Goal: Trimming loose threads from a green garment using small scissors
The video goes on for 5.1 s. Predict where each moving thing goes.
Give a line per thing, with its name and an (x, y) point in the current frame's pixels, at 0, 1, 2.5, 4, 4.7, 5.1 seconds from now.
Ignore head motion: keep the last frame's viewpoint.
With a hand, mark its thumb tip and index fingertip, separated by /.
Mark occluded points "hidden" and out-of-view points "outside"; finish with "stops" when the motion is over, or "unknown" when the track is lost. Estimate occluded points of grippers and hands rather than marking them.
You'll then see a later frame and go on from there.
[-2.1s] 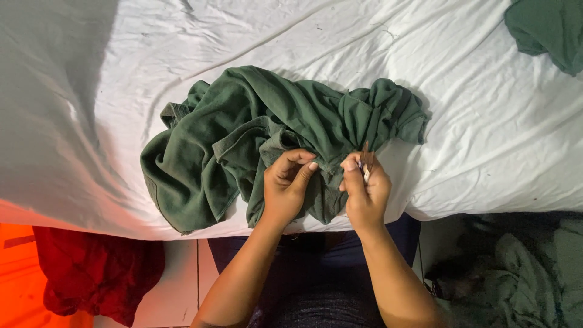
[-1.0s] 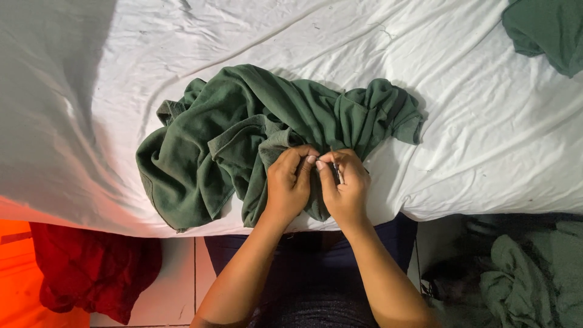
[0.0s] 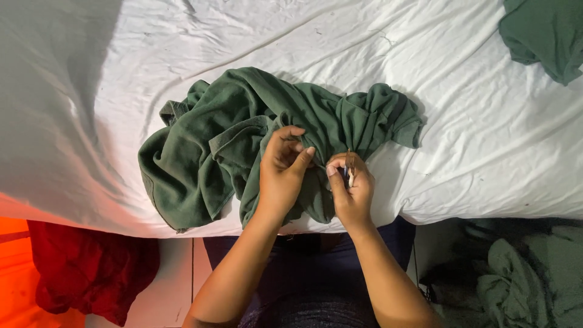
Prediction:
small thread scissors: (350, 172) (363, 150) (333, 180) (347, 179) (356, 177) (348, 178)
left hand: (309, 148)/(302, 135) (300, 144)/(294, 127) (300, 159)/(287, 136) (307, 160)/(300, 148) (307, 159)/(307, 151) (312, 164)/(304, 156)
right hand: (331, 162)/(329, 167) (347, 148)/(342, 153) (313, 164)/(314, 167) (332, 164)/(333, 169) (341, 163)/(337, 167) (357, 179)/(332, 180)

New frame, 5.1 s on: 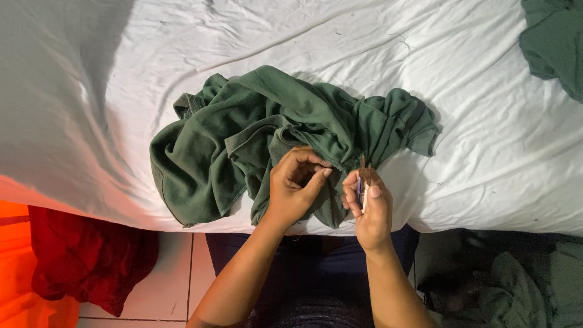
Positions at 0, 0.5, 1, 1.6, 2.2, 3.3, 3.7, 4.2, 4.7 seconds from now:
small thread scissors: (363, 183) (355, 189) (352, 188) (352, 187) (343, 178) (339, 178) (346, 177) (374, 166) (365, 180)
left hand: (328, 167)/(321, 159) (329, 164)/(325, 162) (330, 162)/(330, 160) (327, 167)/(330, 167) (326, 172)/(326, 174) (322, 169)/(325, 174) (306, 165)/(309, 145) (314, 153)/(314, 146) (306, 152)/(307, 142)
right hand: (374, 185)/(346, 183) (361, 193)/(345, 196) (357, 191)/(344, 198) (358, 188)/(347, 203) (345, 174)/(345, 197) (347, 179)/(338, 194) (328, 163)/(334, 147) (351, 156)/(350, 157) (348, 161)/(346, 157)

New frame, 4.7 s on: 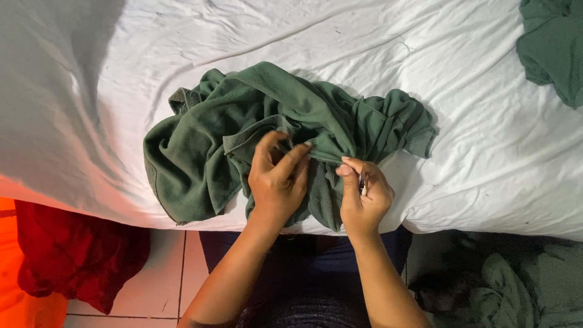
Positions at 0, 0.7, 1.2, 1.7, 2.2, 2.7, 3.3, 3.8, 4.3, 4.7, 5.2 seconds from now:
small thread scissors: (363, 181) (411, 174) (391, 192) (395, 185) (366, 186) (372, 173) (367, 181) (358, 187) (350, 189) (339, 181) (345, 183)
left hand: (304, 152)/(306, 141) (279, 158)/(282, 166) (308, 161)/(312, 145) (298, 155)/(293, 136) (298, 161)/(304, 144) (302, 166)/(306, 157) (300, 166)/(302, 156) (300, 167)/(301, 156) (316, 171)/(305, 152) (314, 167)/(303, 151) (275, 159)/(278, 137)
right hand: (347, 161)/(344, 158) (368, 160)/(377, 156) (357, 178)/(361, 177) (360, 175)/(364, 170) (354, 169)/(350, 167) (353, 168)/(344, 174) (351, 171)/(346, 175) (346, 171)/(344, 175) (330, 177)/(332, 175) (333, 185)/(344, 172) (326, 170)/(332, 174)

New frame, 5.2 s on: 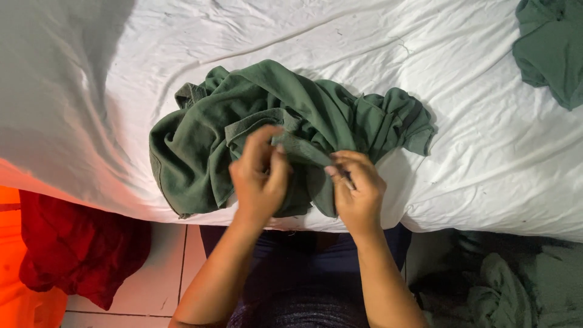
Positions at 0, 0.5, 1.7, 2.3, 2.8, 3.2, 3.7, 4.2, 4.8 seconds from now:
small thread scissors: (345, 176) (387, 154) (373, 170) (351, 183) (399, 177) (373, 179) (367, 202) (338, 223) (353, 198)
left hand: (278, 151)/(282, 129) (297, 143)/(296, 131) (308, 169)/(314, 139) (311, 170)/(316, 139) (311, 169)/(315, 139) (301, 182)/(298, 163) (283, 164)/(280, 192) (314, 166)/(301, 171) (307, 164)/(299, 154)
right hand: (327, 162)/(332, 166) (367, 149)/(366, 149) (355, 156)/(352, 159) (334, 161)/(334, 165) (373, 162)/(389, 151) (351, 158)/(357, 162) (359, 167)/(358, 178) (345, 181)/(334, 190) (334, 178)/(340, 173)

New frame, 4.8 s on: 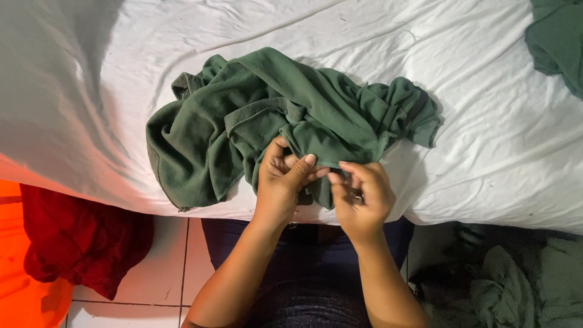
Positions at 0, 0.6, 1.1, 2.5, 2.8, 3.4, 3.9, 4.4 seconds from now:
small thread scissors: (355, 192) (359, 169) (428, 160) (394, 166) (396, 171) (353, 178) (356, 168) (393, 131)
left hand: (308, 156)/(300, 147) (322, 172)/(317, 163) (311, 162)/(296, 154) (285, 172)/(280, 154) (285, 154)/(268, 139) (300, 165)/(286, 141) (303, 166)/(296, 144) (307, 159)/(295, 123)
right hand: (335, 171)/(342, 166) (330, 162)/(338, 175) (407, 152)/(396, 143) (353, 167)/(355, 159) (359, 167)/(366, 166) (319, 164)/(334, 159) (327, 149)/(339, 140) (366, 129)/(355, 138)

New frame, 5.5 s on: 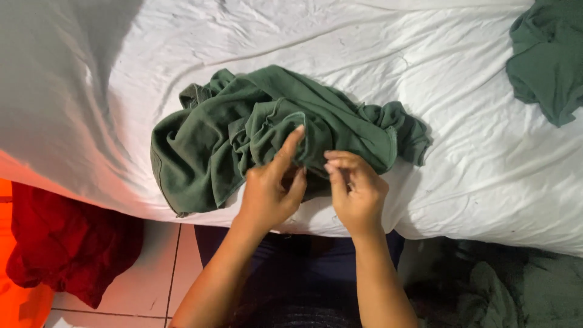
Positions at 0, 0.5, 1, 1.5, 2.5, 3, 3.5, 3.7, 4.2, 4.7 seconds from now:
small thread scissors: (349, 182) (355, 160) (360, 145) (331, 160) (385, 145) (372, 188) (363, 166) (377, 160) (413, 156) (376, 187)
left hand: (301, 172)/(299, 128) (320, 165)/(309, 148) (307, 140)/(319, 144) (312, 136)/(317, 148) (304, 155)/(309, 152) (301, 143)/(302, 144) (263, 148)/(271, 163) (287, 192)/(276, 204) (306, 191)/(304, 166) (247, 146)/(260, 136)
right hand: (325, 164)/(329, 165) (343, 158)/(345, 159) (345, 141)/(343, 144) (320, 143)/(324, 145) (368, 141)/(358, 150) (345, 172)/(361, 158) (337, 152)/(345, 151) (351, 152)/(358, 152) (370, 159)/(386, 158) (353, 162)/(364, 167)

